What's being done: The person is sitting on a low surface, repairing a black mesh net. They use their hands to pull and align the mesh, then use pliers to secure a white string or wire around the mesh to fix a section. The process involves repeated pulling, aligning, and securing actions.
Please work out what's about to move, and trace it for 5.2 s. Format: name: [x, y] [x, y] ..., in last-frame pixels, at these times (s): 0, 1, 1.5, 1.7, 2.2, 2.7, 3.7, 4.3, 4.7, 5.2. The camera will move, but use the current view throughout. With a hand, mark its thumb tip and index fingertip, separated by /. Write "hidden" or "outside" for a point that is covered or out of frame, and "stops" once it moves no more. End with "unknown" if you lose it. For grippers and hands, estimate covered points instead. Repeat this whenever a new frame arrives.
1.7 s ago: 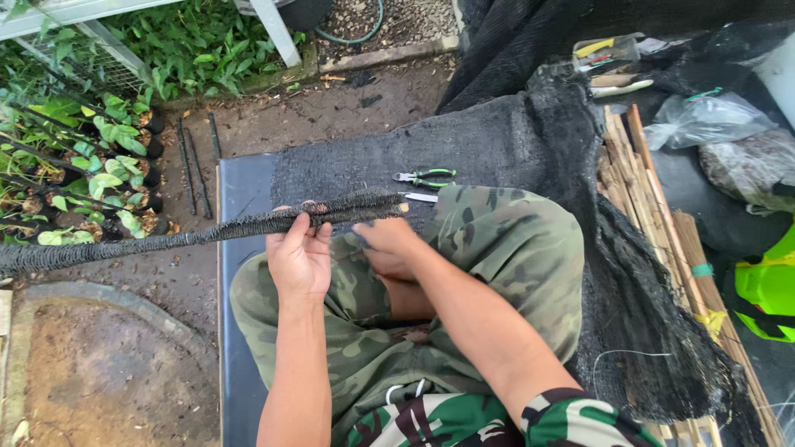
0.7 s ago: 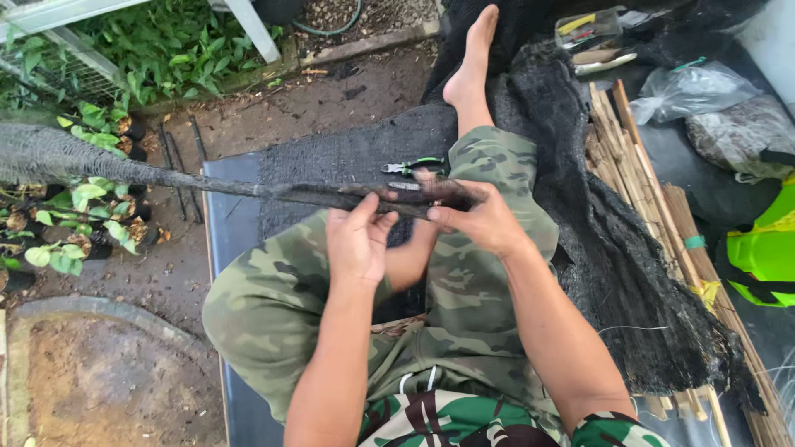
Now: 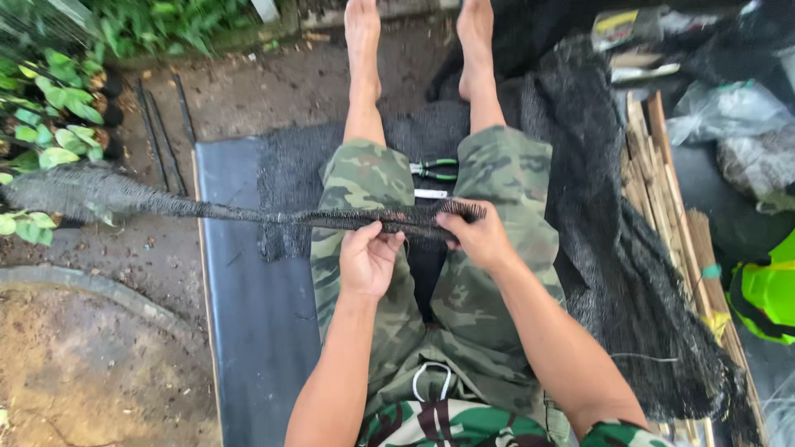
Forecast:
bamboo stick wrapped in black mesh: [255, 216] [294, 232] [300, 252] [301, 248] [308, 239] [309, 273] [330, 268] [332, 269] [327, 290] [323, 279]
left hand: [377, 228]/[378, 216] [424, 244]/[429, 226] [424, 245]/[431, 231] [430, 243]/[431, 235] [441, 243]/[439, 211] [446, 247]/[438, 235] [445, 223]/[440, 214] [450, 218]/[448, 209] [457, 227]/[450, 220] [457, 226]/[453, 220]
right hand: [440, 220]/[439, 226] [447, 217]/[448, 225] [455, 209]/[456, 222] [465, 205]/[459, 222] [479, 206]/[466, 217] [473, 200]/[460, 222] [474, 208]/[491, 193] [477, 204]/[477, 205] [469, 207]/[475, 218] [469, 221]/[464, 222]

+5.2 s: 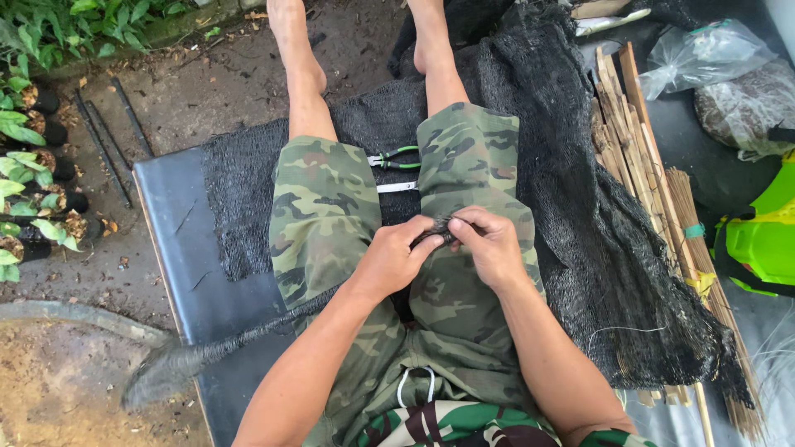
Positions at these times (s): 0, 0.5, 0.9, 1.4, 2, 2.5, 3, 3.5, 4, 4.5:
bamboo stick wrapped in black mesh: [304, 310] [291, 276] [271, 207] [271, 115] [307, 107] [316, 104] [369, 123] [478, 134] [474, 193] [484, 173]
left hand: [440, 238]/[436, 231] [443, 250]/[437, 241] [439, 242]/[432, 237] [393, 193]/[396, 230] [404, 187]/[402, 227] [340, 180]/[382, 210] [394, 203]/[401, 238] [439, 257]/[436, 290] [435, 278]/[434, 311] [430, 275]/[427, 313]
right hand: [454, 225]/[449, 225] [456, 237]/[455, 221] [450, 238]/[444, 228] [434, 247]/[423, 242] [431, 240]/[415, 258] [420, 252]/[431, 294] [416, 253]/[409, 258] [485, 124]/[461, 162] [542, 80]/[502, 129] [537, 96]/[489, 150]

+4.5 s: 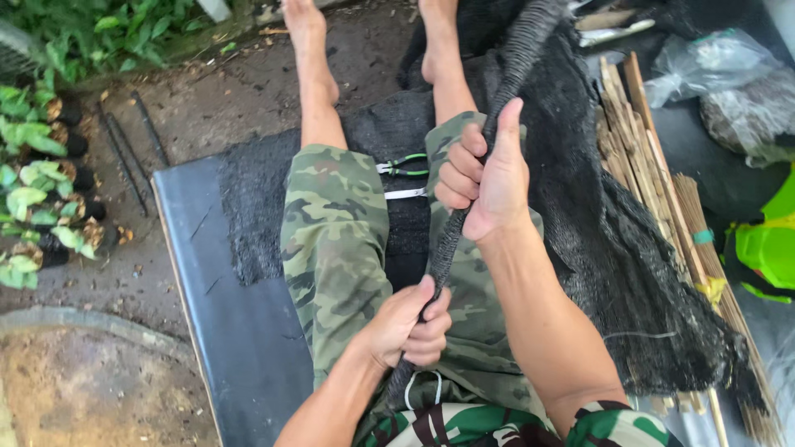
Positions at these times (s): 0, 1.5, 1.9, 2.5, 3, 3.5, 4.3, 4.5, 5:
bamboo stick wrapped in black mesh: [478, 174] [455, 184] [451, 165] [420, 146] [245, 138] [272, 248] [390, 259] [396, 258] [412, 248]
left hand: [430, 276]/[427, 313] [417, 287]/[417, 330] [419, 274]/[423, 311] [402, 255]/[412, 291] [330, 213]/[357, 223] [385, 260]/[372, 246] [406, 255]/[403, 256] [410, 255]/[413, 260] [415, 252]/[423, 262]
right hand: [525, 98]/[482, 151] [496, 99]/[453, 148] [473, 118]/[440, 165] [443, 105]/[399, 148] [385, 258]/[386, 237] [430, 249]/[423, 239] [421, 242]/[428, 243] [423, 238]/[433, 238] [431, 232]/[437, 234]

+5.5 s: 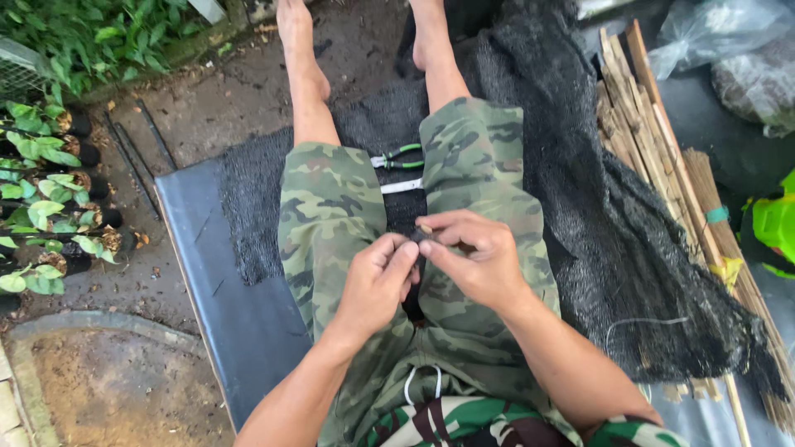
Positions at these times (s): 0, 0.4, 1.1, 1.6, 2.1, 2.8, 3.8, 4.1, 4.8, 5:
bamboo stick wrapped in black mesh: [410, 246] [401, 294] [380, 314] [362, 317] [431, 248] [328, 338] [332, 333] [332, 331] [330, 316] [334, 317]
piece of thin white wire: [631, 322] [631, 322] [631, 322] [614, 320] [688, 364] [608, 383] [618, 368] [623, 372] [604, 346] [606, 345]
left hand: [412, 245]/[420, 257] [416, 258]/[429, 285] [481, 266]/[488, 252] [469, 249]/[473, 237] [452, 245]/[459, 235] [454, 258]/[464, 243] [447, 251]/[436, 229] [447, 251]/[440, 239] [444, 245]/[442, 228] [443, 241]/[439, 221]
right hand: [427, 244]/[434, 243] [433, 267]/[427, 251] [486, 251]/[487, 258] [661, 318]/[668, 326] [720, 345]/[707, 335] [479, 234]/[464, 230] [462, 240]/[455, 234] [460, 239]/[452, 236] [441, 251]/[459, 217] [453, 241]/[468, 225]

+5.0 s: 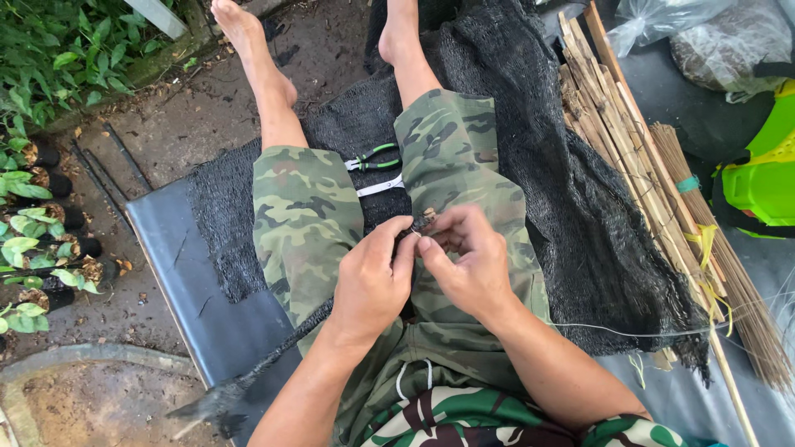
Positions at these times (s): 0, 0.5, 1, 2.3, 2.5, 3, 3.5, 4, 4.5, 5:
bamboo stick wrapped in black mesh: [308, 325] [401, 234] [393, 227] [391, 226] [392, 226] [386, 221] [393, 222] [376, 216] [332, 232] [307, 356]
green-handled pliers: [373, 159] [373, 159] [373, 159] [373, 159] [373, 159] [373, 159] [373, 159] [373, 159] [366, 167] [381, 143]
piece of thin white wire: [578, 327] [574, 323] [567, 328] [575, 330] [576, 326] [589, 342] [579, 341] [590, 334] [421, 323] [388, 326]
left hand: [413, 238]/[406, 218] [408, 235]/[409, 218] [394, 230]/[401, 221] [398, 230]/[398, 230] [397, 231]/[398, 229] [389, 228]/[397, 227] [395, 232]/[403, 224] [381, 223]/[386, 223] [337, 239]/[348, 240] [333, 249]/[344, 252]
right hand: [423, 237]/[438, 218] [421, 235]/[426, 234] [424, 237]/[417, 230] [414, 242]/[418, 230] [411, 240]/[414, 234] [407, 237]/[408, 229] [407, 239]/[411, 226] [400, 228]/[403, 223] [390, 179]/[370, 155] [378, 153]/[379, 125]

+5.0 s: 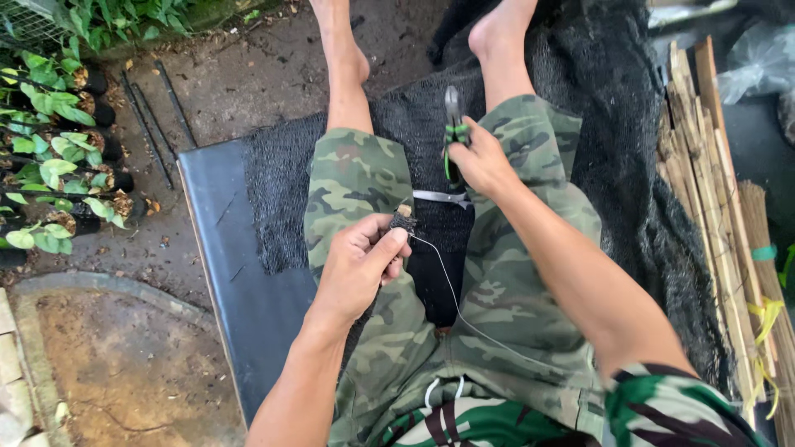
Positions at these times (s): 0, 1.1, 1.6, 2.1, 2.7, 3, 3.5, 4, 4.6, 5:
bamboo stick wrapped in black mesh: [354, 333] [446, 238] [434, 219] [466, 217] [475, 215] [476, 216] [474, 215] [476, 215] [474, 217] [482, 224]
green-handled pliers: [455, 134] [509, 243] [594, 335] [485, 271] [490, 265] [490, 265] [490, 264] [491, 265] [488, 265] [498, 253]
piece of thin white wire: [478, 330] [507, 326] [497, 291] [586, 325] [595, 322] [594, 322] [592, 323] [591, 323] [588, 319] [603, 325]
left hand: [400, 232]/[409, 238] [454, 249]/[457, 247] [443, 229]/[446, 222] [474, 227]/[474, 219] [481, 223]/[481, 213] [483, 223]/[483, 217] [481, 221]/[483, 215] [484, 222]/[486, 215] [482, 225]/[482, 220] [491, 228]/[487, 220]
right hand: [452, 143]/[457, 115] [481, 263]/[481, 256] [532, 327]/[524, 301] [474, 282]/[461, 279] [472, 271]/[467, 277] [473, 269]/[469, 278] [475, 270]/[470, 277] [474, 269]/[470, 273] [459, 270]/[457, 277] [476, 252]/[468, 267]

